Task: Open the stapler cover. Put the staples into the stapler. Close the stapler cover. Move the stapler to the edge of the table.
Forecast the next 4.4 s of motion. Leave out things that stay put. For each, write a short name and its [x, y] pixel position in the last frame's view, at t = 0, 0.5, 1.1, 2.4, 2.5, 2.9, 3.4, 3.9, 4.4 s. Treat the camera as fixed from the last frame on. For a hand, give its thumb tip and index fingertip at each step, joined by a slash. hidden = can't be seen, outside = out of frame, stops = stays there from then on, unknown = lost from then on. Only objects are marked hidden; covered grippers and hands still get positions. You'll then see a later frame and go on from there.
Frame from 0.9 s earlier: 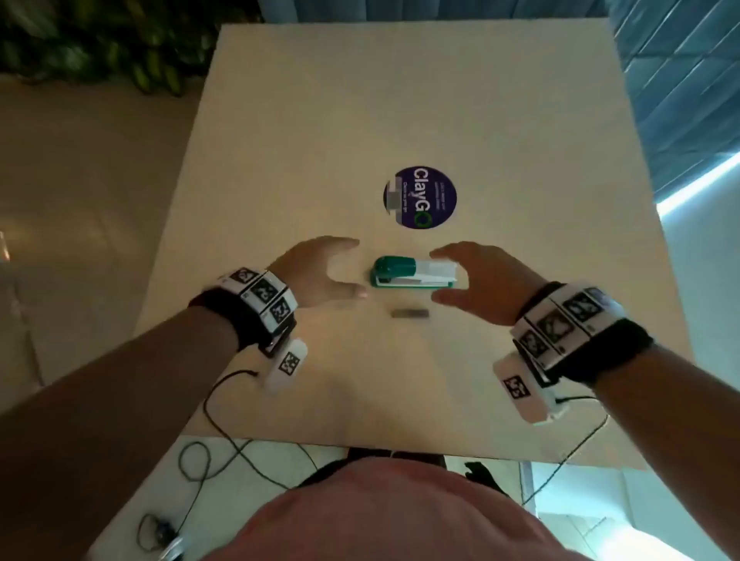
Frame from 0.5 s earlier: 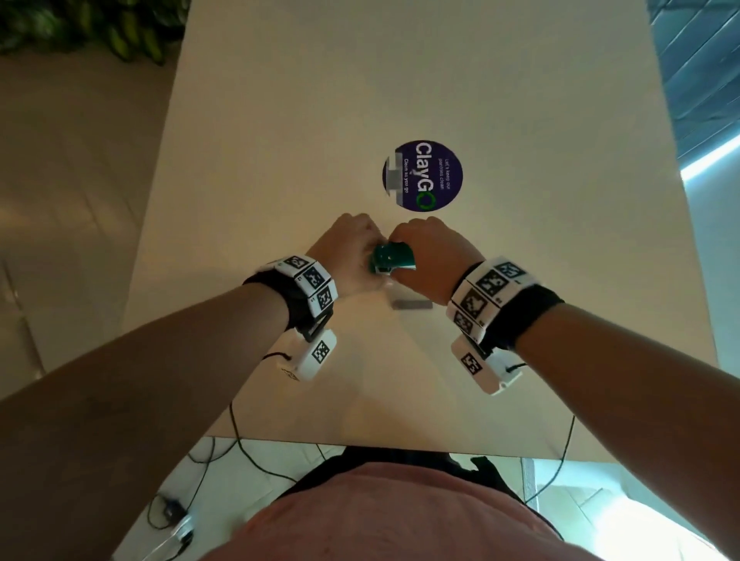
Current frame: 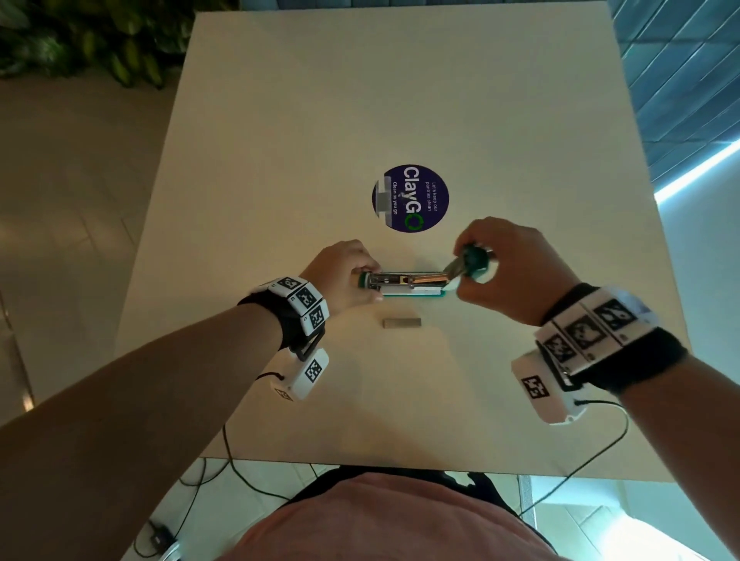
green and white stapler: [416, 279] [435, 284] [434, 284] [424, 283] [425, 283] [432, 285] [399, 281] [399, 281] hidden
silver strip of staples: [402, 323] [402, 323] hidden [394, 280] [393, 281] [393, 281] hidden hidden hidden
right hand: [461, 285]/[458, 261] [505, 303]/[501, 279] [402, 331]/[401, 329] [397, 284]/[392, 276] [406, 292]/[409, 253] [495, 301]/[494, 280] [401, 292]/[393, 268] [408, 293]/[405, 273] unknown

